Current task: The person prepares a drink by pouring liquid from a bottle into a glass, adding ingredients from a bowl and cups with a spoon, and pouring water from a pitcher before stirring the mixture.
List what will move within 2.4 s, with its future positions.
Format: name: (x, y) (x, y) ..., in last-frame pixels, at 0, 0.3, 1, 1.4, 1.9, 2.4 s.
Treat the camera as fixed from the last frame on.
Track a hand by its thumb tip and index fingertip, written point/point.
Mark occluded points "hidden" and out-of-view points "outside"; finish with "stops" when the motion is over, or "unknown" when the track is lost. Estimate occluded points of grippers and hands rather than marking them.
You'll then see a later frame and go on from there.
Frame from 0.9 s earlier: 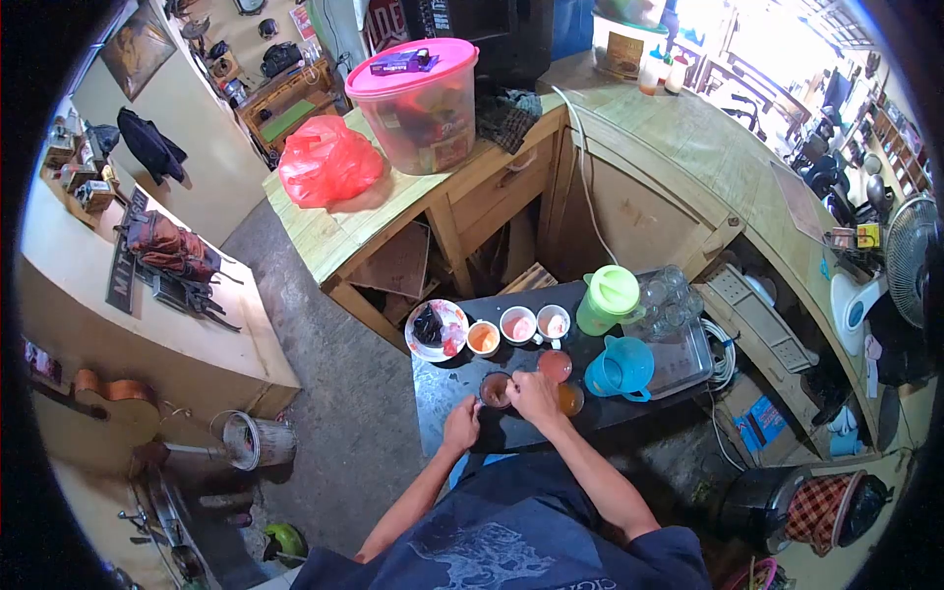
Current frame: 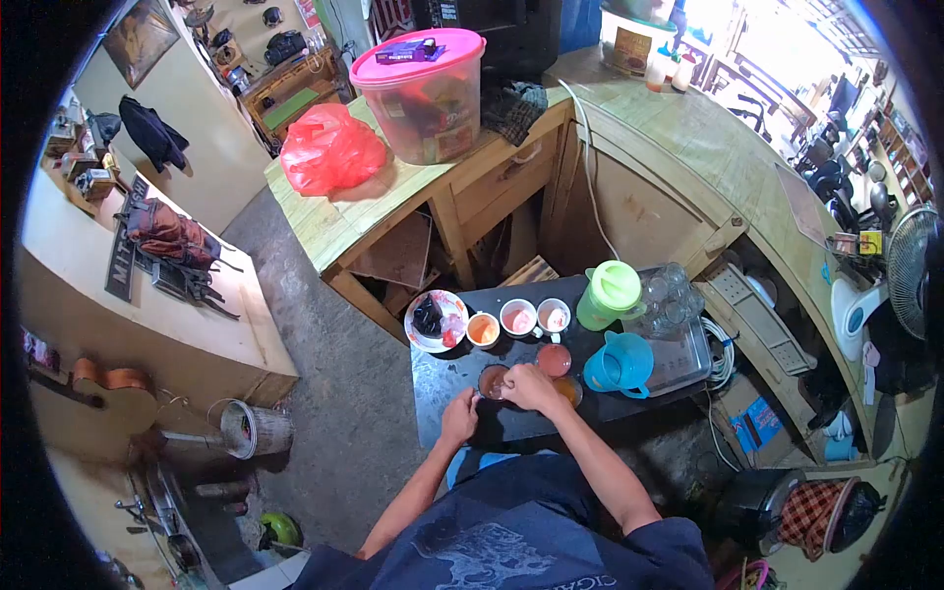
right hand: (505, 385)/(514, 386) (506, 382)/(520, 383) (511, 370)/(519, 374) (524, 365)/(535, 371) (504, 382)/(515, 384) (506, 376)/(517, 379)

